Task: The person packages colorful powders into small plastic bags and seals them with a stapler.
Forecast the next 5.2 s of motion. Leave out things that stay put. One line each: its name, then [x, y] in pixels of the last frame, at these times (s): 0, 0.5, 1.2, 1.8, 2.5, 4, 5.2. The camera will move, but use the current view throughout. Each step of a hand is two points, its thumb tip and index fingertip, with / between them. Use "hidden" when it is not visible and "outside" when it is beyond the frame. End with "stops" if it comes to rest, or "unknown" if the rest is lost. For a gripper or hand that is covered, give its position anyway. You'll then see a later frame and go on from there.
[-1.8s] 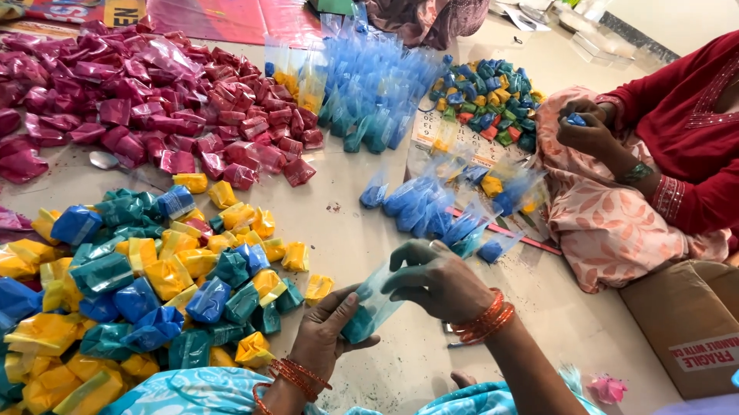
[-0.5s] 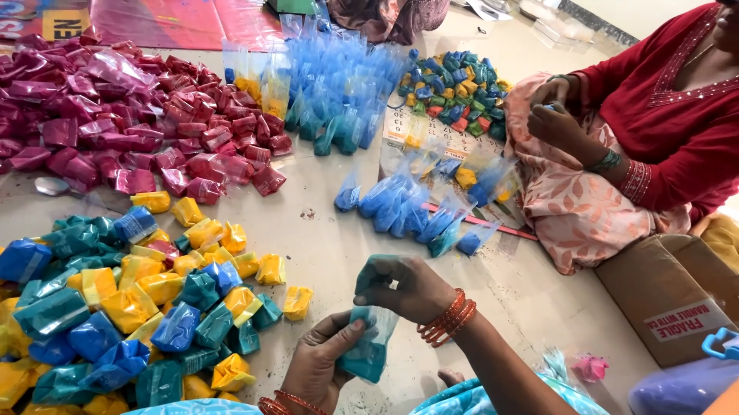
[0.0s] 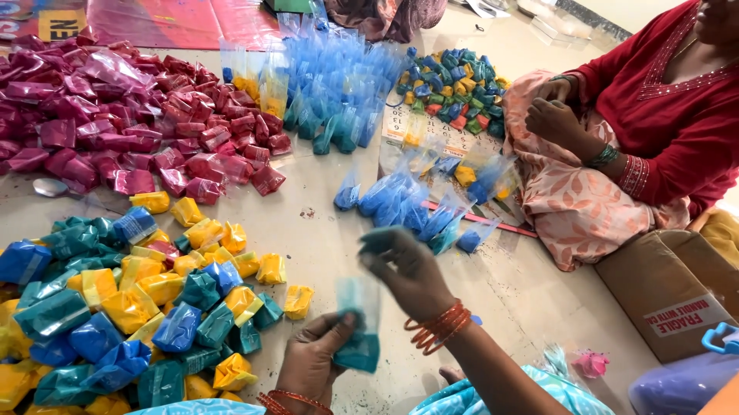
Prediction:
small plastic bag of teal powder: [358, 334] [333, 334] [321, 323] [323, 325] [344, 309] [334, 319] [351, 319]
left hand: [354, 323]/[359, 318] [314, 309]/[319, 305] [313, 306]/[319, 301] [327, 312]/[327, 305] [333, 318]/[328, 314] [326, 311]/[327, 304] [359, 338]/[344, 320]
right hand: [360, 276]/[358, 259] [342, 313]/[338, 287] [340, 315]/[341, 300] [332, 317]/[333, 304] [364, 284]/[362, 283] [339, 312]/[338, 306] [357, 300]/[358, 304]

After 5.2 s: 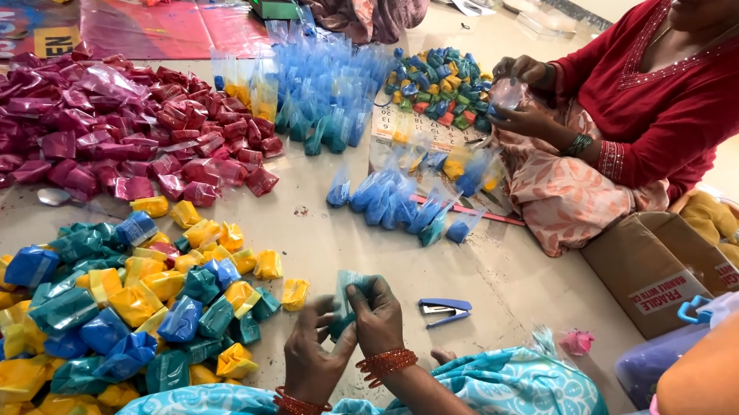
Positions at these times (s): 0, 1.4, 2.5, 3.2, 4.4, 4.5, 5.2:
small plastic bag of teal powder: [345, 305] [324, 308] [326, 335] [326, 326] [330, 327] stops
left hand: [354, 323]/[339, 306] [317, 307]/[310, 307] [320, 323]/[317, 308] [321, 320]/[313, 315] [317, 326]/[317, 314] stops
right hand: [351, 288]/[352, 292] [332, 310]/[333, 298] [333, 323]/[334, 306] [336, 331]/[340, 318] [348, 327]/[341, 310] [349, 324]/[343, 315] [351, 329]/[345, 316]

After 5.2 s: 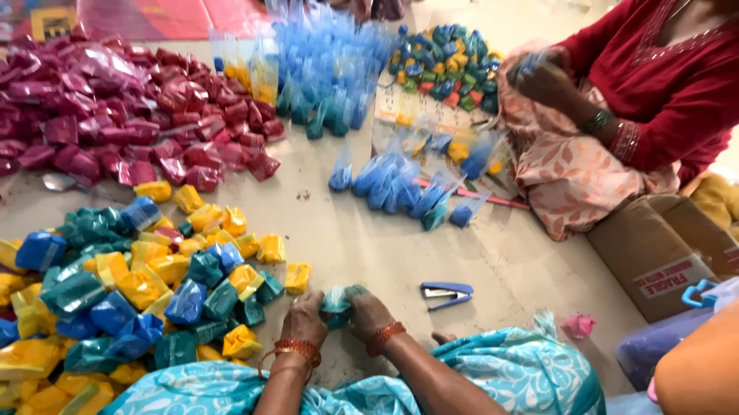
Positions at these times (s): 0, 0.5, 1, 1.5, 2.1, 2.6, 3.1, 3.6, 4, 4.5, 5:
blue stapler: [447, 295] [447, 295] [447, 295] [447, 295] [447, 295] [447, 295] [447, 295] [447, 295] [447, 295] [447, 295] [386, 290]
left hand: [319, 312]/[322, 301] [329, 304]/[322, 302] [317, 295]/[323, 288] [319, 294]/[311, 276] [315, 298]/[317, 288] [321, 299]/[318, 291] [313, 296]/[317, 292] [321, 296]/[321, 290] [323, 300]/[325, 290] [329, 312]/[328, 304] [332, 311]/[331, 303]
right hand: [353, 312]/[347, 299] [337, 298]/[342, 297] [343, 289]/[338, 286] [344, 288]/[335, 282] [340, 294]/[337, 287] [342, 294]/[339, 293] [344, 294]/[341, 290] [344, 294]/[339, 290] [341, 301]/[340, 293] [386, 311]/[379, 287] [372, 298]/[374, 279]

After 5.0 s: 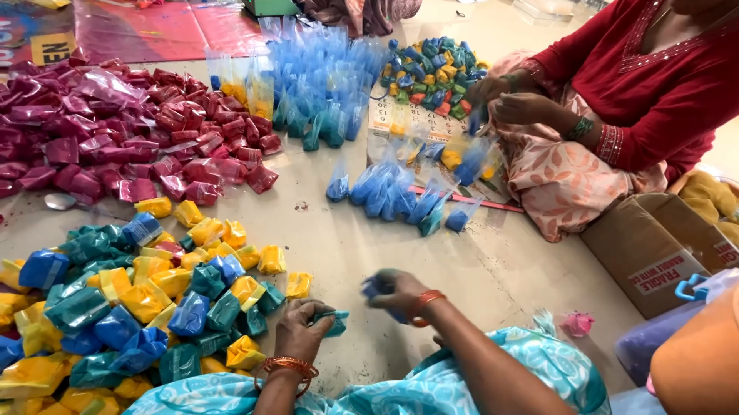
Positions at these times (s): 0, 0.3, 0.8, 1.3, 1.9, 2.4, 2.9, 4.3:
small plastic bag of teal powder: [333, 323] [331, 324] [336, 330] [220, 285] [305, 326] [284, 336] [261, 346] [261, 346]
blue stapler: [385, 296] [350, 312] [350, 318] [444, 280] [467, 271] stops
small plastic bag of teal powder: [431, 220] [431, 220] [431, 220] [431, 220] [426, 214] [421, 212] [347, 293] [330, 280]
left hand: [331, 319]/[330, 311] [331, 323]/[329, 314] [336, 325]/[332, 318] [237, 289]/[223, 289] [288, 300]/[252, 272] [307, 341]/[312, 343] [304, 290]/[351, 290] [300, 294]/[308, 275]
right hand: [371, 305]/[372, 286] [345, 327]/[340, 299] [347, 326]/[350, 313] [417, 281]/[416, 273] [428, 219]/[443, 218] [432, 201]/[434, 200] [379, 269]/[373, 266] [363, 279]/[366, 273]

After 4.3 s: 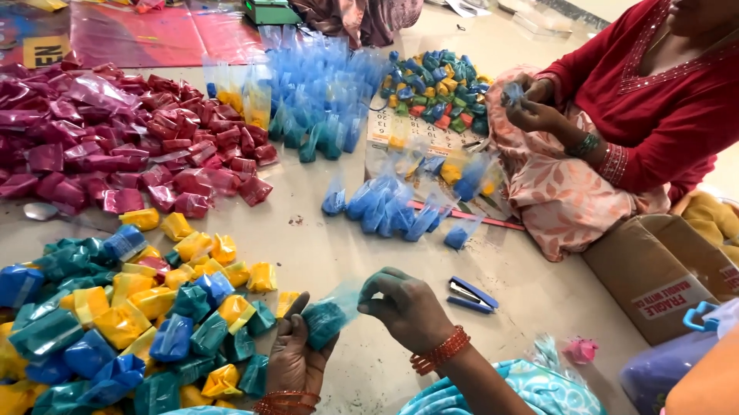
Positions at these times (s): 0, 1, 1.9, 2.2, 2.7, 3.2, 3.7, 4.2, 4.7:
small plastic bag of teal powder: [328, 317] [339, 332] [343, 313] [312, 332] [336, 313] [314, 341] [312, 345] [346, 324] [352, 299]
left hand: [293, 317]/[302, 296] [270, 331]/[286, 326] [281, 330]/[297, 331] [276, 318]/[313, 320] [271, 333]/[295, 332] [275, 320]/[318, 316] [282, 317]/[301, 316] [296, 328]/[303, 326] [292, 329]/[301, 328]
right hand: [362, 307]/[364, 300] [369, 344]/[361, 327] [350, 303]/[350, 308] [336, 317]/[336, 328] [363, 323]/[361, 319] [336, 341]/[341, 342] [338, 374]/[328, 345] [353, 317]/[357, 298] [371, 279]/[364, 279]

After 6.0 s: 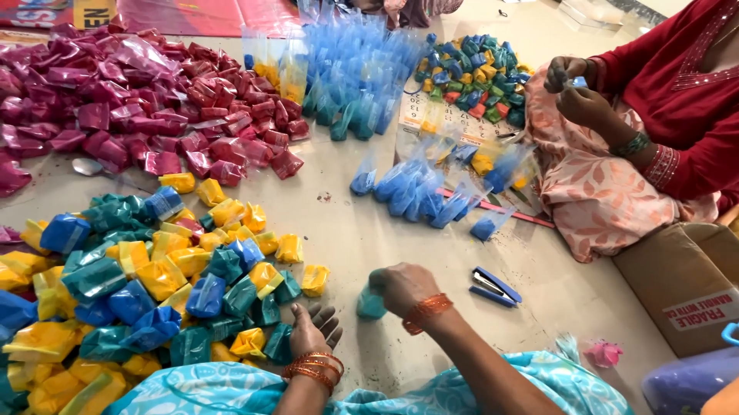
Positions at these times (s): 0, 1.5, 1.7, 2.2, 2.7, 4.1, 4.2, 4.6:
small plastic bag of teal powder: [372, 300] [354, 308] [362, 303] [361, 308] [343, 316] [370, 309] [371, 312] [385, 319]
left hand: [292, 304]/[318, 304] [287, 308]/[318, 307] [288, 309]/[319, 308] [290, 308]/[324, 308] [293, 291]/[338, 289] [353, 295]/[359, 285] [356, 296]/[363, 288] [368, 306]/[372, 302]
right hand: [376, 292]/[375, 289] [356, 323]/[360, 310] [382, 290]/[373, 289] [369, 302]/[367, 302] [357, 323]/[363, 322] [391, 291]/[388, 284] [394, 290]/[395, 284] [393, 280]/[389, 268]

